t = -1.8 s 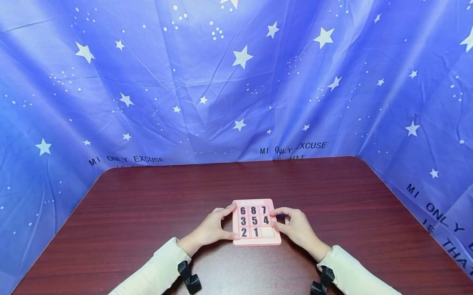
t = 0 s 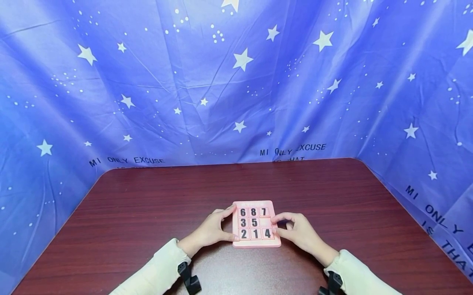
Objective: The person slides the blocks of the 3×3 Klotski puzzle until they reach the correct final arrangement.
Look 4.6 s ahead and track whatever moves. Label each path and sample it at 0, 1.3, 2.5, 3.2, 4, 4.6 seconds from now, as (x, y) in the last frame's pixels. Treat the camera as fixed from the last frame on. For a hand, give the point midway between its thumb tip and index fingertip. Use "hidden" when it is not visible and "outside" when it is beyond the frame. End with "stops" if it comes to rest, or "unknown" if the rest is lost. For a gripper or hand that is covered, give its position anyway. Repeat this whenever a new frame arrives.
pink number 7 tile: (264, 212) (264, 213) (266, 223) stops
pink number 8 tile: (253, 212) (253, 212) (253, 212) (254, 212) (261, 212) (264, 212)
right hand: (275, 229) (269, 213) (264, 213) (255, 211) (262, 211) (266, 210)

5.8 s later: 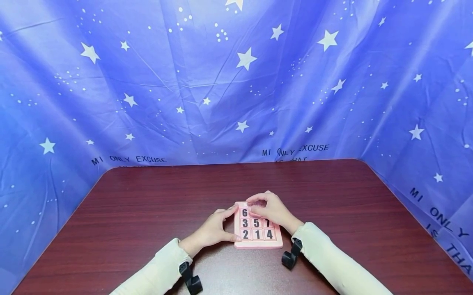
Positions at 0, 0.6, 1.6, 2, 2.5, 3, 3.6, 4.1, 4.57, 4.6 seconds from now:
pink number 6 tile: (245, 213) (245, 212) (247, 213) (248, 213) (248, 212) (249, 212) (253, 213) stops
right hand: (251, 207) (248, 210) (252, 212) (250, 211) (246, 213) (246, 213) (250, 213) (253, 213) (251, 222) (251, 222)

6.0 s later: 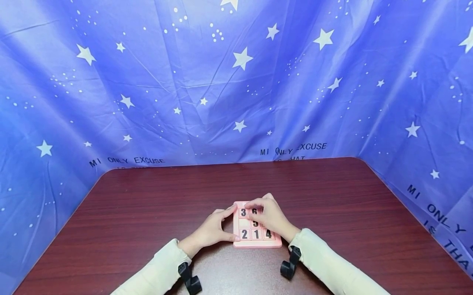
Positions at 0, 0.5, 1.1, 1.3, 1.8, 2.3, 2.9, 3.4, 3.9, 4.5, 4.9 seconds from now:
pink number 2 tile: (245, 234) (245, 234) (245, 234) (244, 235) (244, 226) stops
pink number 1 tile: (256, 234) (256, 234) (256, 234) (256, 234) (256, 234) (256, 234) (257, 235) (256, 235) (256, 235) (250, 235) (244, 235)
right hand: (249, 212) (250, 222) (251, 236) (251, 235) (250, 226) (250, 225) (263, 236) (266, 236) (266, 236) (258, 236) (253, 236)

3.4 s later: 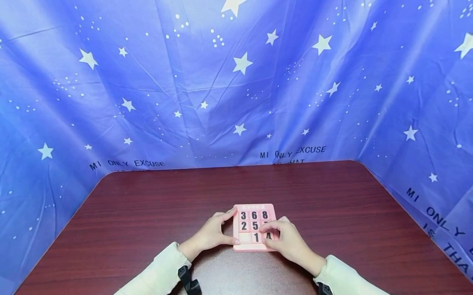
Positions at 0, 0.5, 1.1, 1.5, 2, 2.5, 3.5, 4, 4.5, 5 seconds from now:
pink number 4 tile: (268, 237) (268, 237) (268, 237) (268, 237) (268, 237) (269, 237) (262, 237) (256, 238) stops
pink number 1 tile: (256, 238) (256, 237) (250, 238) (244, 238) stops
right hand: (266, 239) (266, 239) (258, 239) (253, 239) (263, 236) (277, 238) (271, 238) (266, 238) (274, 227) (273, 230)

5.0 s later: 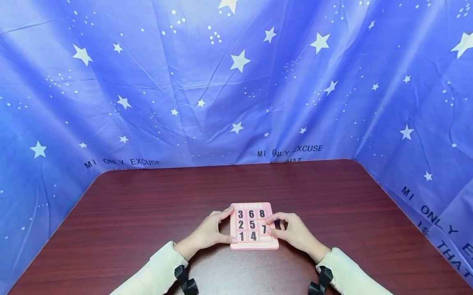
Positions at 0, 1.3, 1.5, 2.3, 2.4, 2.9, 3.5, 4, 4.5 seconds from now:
pink number 8 tile: (262, 214) (262, 214) (262, 214) (262, 219) (263, 221) stops
right hand: (270, 229) (267, 213) (266, 214) (266, 219) (267, 222) (267, 221) (255, 212) (252, 213) (256, 213)

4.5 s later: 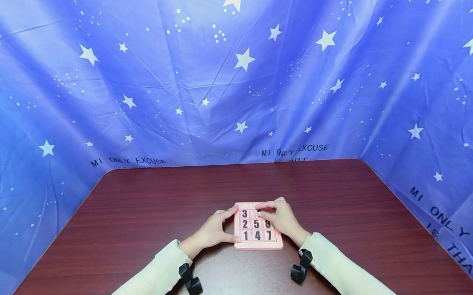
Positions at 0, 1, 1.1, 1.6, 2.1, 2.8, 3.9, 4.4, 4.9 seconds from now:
pink number 3 tile: (245, 214) (245, 214) (245, 214) (245, 214) (244, 213) (246, 213) (256, 215) stops
right hand: (260, 213) (264, 211) (262, 210) (250, 208) (249, 210) (250, 211) (260, 213) (250, 223) (250, 223)

